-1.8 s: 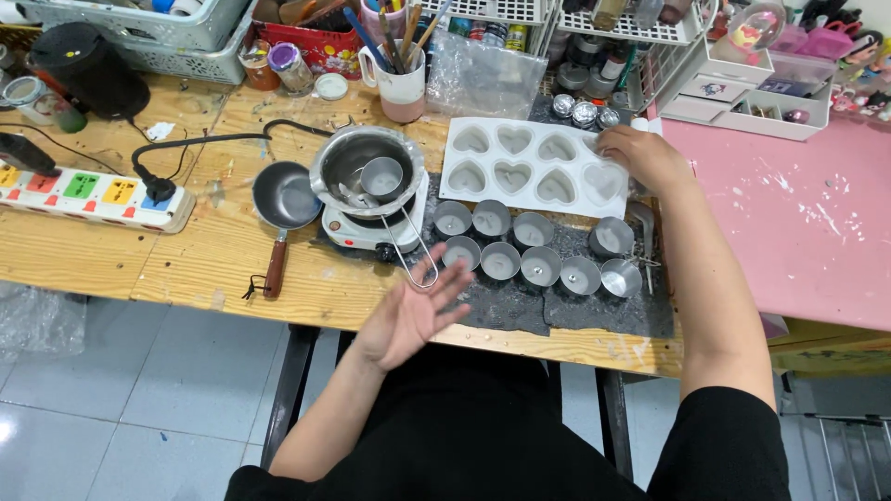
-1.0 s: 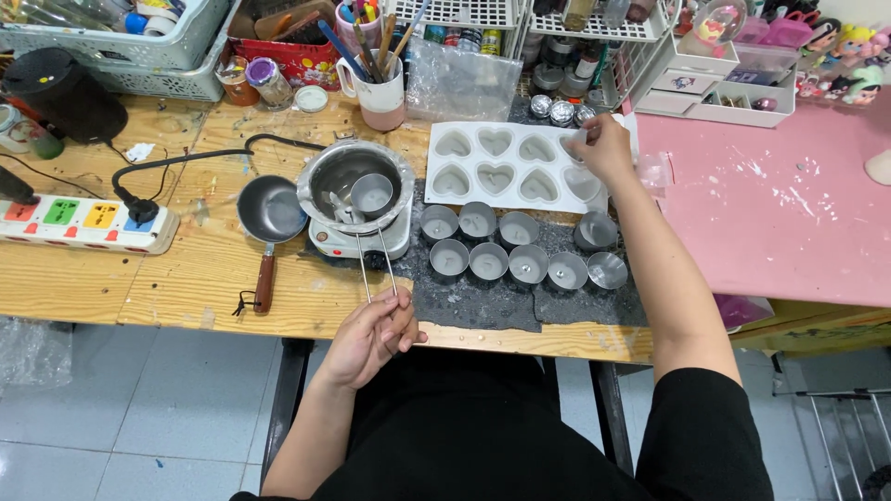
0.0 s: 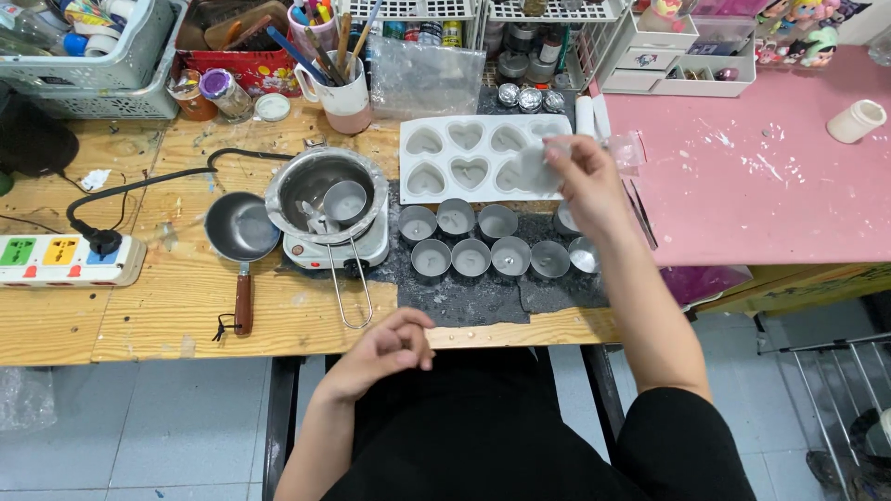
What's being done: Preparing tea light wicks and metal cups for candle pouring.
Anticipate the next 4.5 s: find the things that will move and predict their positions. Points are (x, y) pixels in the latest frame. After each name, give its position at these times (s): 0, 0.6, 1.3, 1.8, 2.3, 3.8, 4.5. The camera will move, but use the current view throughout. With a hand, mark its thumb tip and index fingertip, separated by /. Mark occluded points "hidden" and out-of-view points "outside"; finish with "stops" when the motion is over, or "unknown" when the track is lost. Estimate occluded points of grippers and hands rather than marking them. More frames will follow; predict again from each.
translucent grey wax sheet: (537, 167) (480, 262) (498, 266) (509, 266) (515, 267) (535, 273) (467, 294)
left hand: (414, 357)/(431, 329) (479, 251)/(474, 255) (498, 249)/(501, 263) (498, 250)/(492, 266) (508, 264)/(503, 263) (515, 291)/(513, 267) (430, 310)/(438, 297)
right hand: (552, 153)/(547, 143) (490, 252)/(496, 238) (519, 252)/(504, 250) (530, 243)/(517, 257) (538, 237)/(523, 257) (587, 256)/(564, 245) (493, 229)/(483, 208)

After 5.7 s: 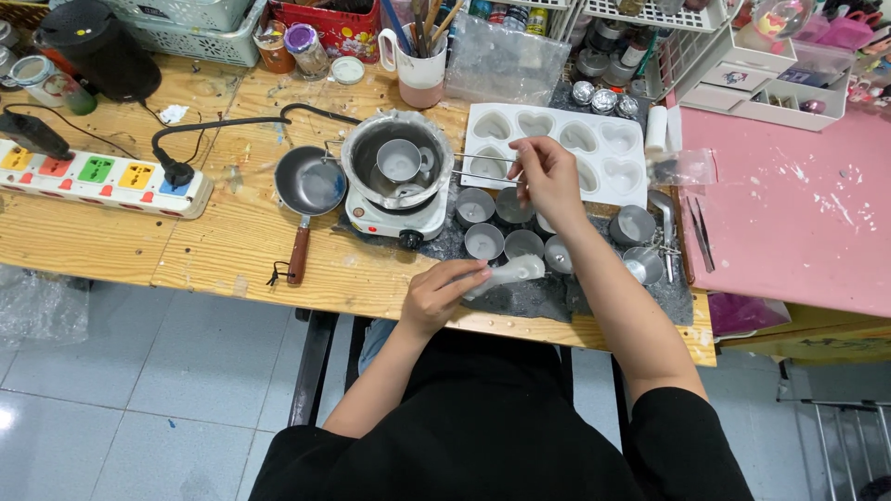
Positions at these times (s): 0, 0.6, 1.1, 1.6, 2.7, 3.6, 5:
translucent grey wax sheet: (507, 273) (539, 250) (540, 254) (534, 267) (524, 279) (533, 281) (547, 264)
left hand: (475, 285)/(487, 270) (507, 266)/(526, 246) (549, 270)/(547, 238) (545, 272)/(536, 247) (534, 273)/(540, 278) (534, 276)/(538, 278) (537, 275)/(533, 274)
right hand: (522, 147)/(511, 149) (570, 227)/(553, 246) (561, 241)/(538, 253) (553, 236)/(549, 261) (556, 241)/(557, 247) (537, 261)/(543, 271) (577, 226)/(563, 252)

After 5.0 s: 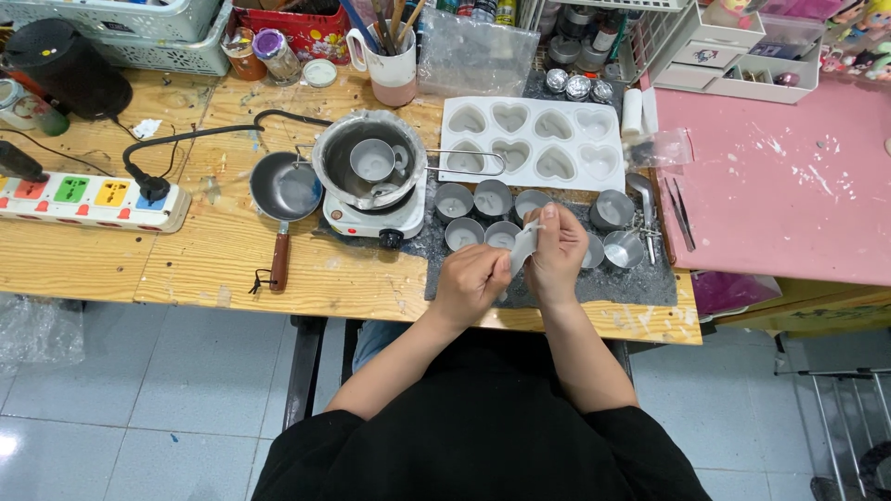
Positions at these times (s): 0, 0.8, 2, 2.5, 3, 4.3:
translucent grey wax sheet: (522, 248) (642, 197) (579, 215) (512, 224) (494, 237) (498, 254)
small grey wax shard: hidden (489, 290) hidden (354, 174) stops
left hand: (511, 259)/(509, 259) (483, 286)/(485, 303) (360, 149)/(339, 137) (498, 249)/(494, 210) (492, 237)/(485, 232) (494, 237)/(496, 242)
right hand: (549, 208)/(538, 235) (669, 172)/(650, 183) (606, 177)/(586, 200) (544, 206)/(528, 207) (513, 224)/(507, 225) (514, 235)/(514, 226)

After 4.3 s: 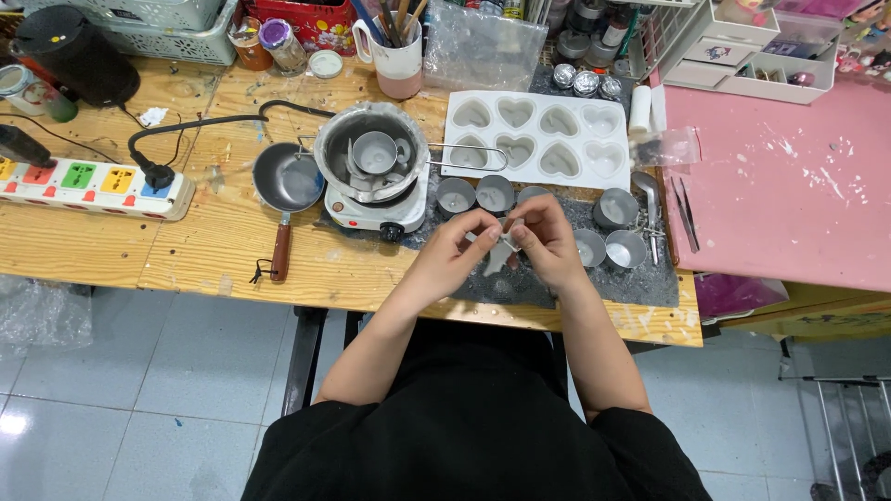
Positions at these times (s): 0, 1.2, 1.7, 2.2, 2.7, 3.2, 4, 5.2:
translucent grey wax sheet: (500, 248) (504, 235) (500, 237) (502, 240) (521, 244) (516, 242) (524, 258) (515, 238)
left hand: (496, 230)/(497, 235) (490, 224)/(490, 225) (487, 217)/(488, 228) (479, 217)/(492, 229) (496, 220)/(506, 228) (502, 230)/(499, 227) (514, 254)/(499, 242) (504, 240)/(503, 228)
right hand: (517, 229)/(516, 219) (513, 227)/(514, 226) (498, 234)/(504, 229) (506, 240)/(508, 239) (531, 228)/(526, 232) (520, 227)/(517, 227) (521, 241)/(526, 252) (530, 241)/(515, 241)

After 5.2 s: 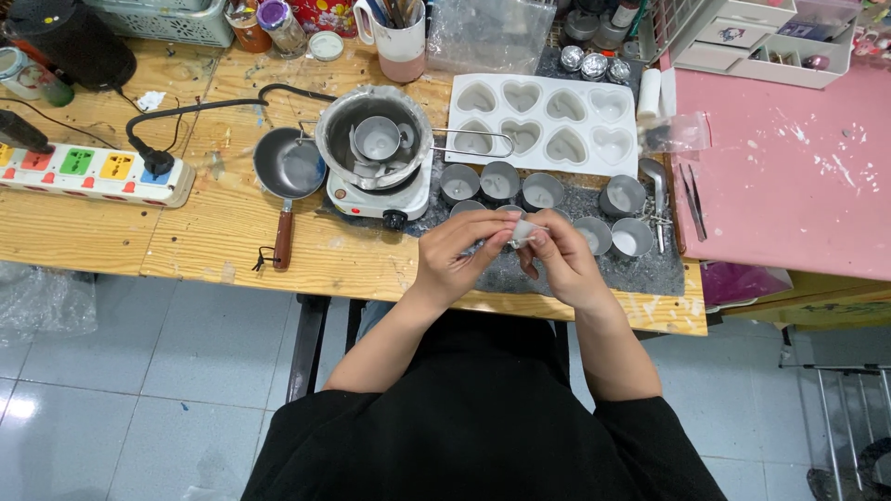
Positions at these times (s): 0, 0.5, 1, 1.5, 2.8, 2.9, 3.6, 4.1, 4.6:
translucent grey wax sheet: (522, 232) (520, 228) (524, 220) (518, 209) (521, 205) (521, 204) (509, 194) stops
left hand: (511, 235)/(511, 223) (514, 240)/(523, 212) (514, 232)/(508, 216) (509, 225)/(498, 209) (516, 221)/(511, 206) (517, 222)/(511, 205) (504, 205)/(501, 194) stops
right hand: (537, 236)/(521, 236) (539, 236)/(536, 224) (518, 235)/(537, 220) (542, 221)/(542, 214) (534, 218)/(531, 212) (538, 216)/(531, 214) (677, 194)/(686, 189) (681, 204)/(687, 196) (688, 199)/(688, 192)

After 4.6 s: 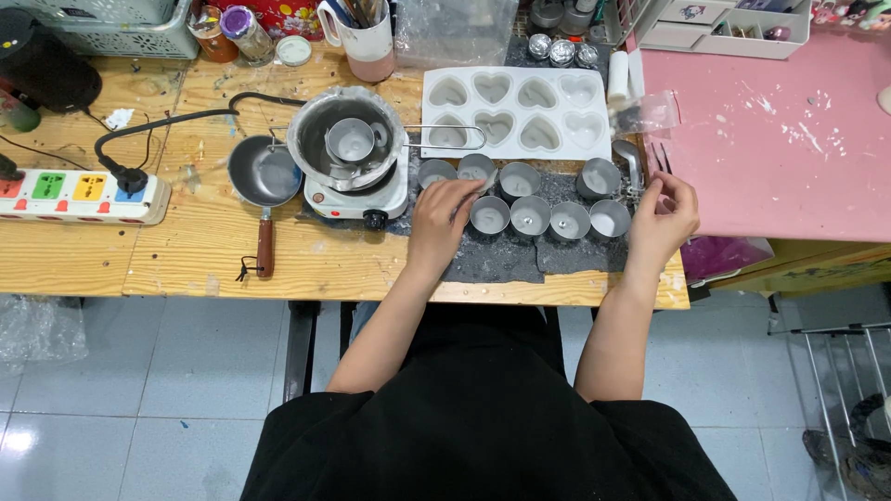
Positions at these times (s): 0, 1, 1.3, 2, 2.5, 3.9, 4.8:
translucent grey wax sheet: (482, 188) (359, 144) (344, 156) (329, 162) stops
left hand: (474, 199)/(477, 182) (342, 153)/(347, 142) (355, 153)/(353, 141) (389, 234)/(380, 261) (398, 234)/(412, 220) (388, 242)/(399, 247) (399, 254)/(403, 261)
right hand: (658, 180)/(658, 173) (469, 170)/(470, 126) (466, 177)/(465, 165) (425, 261)/(417, 250) (534, 178)/(537, 163) (677, 177)/(682, 171) (657, 189)/(667, 182)

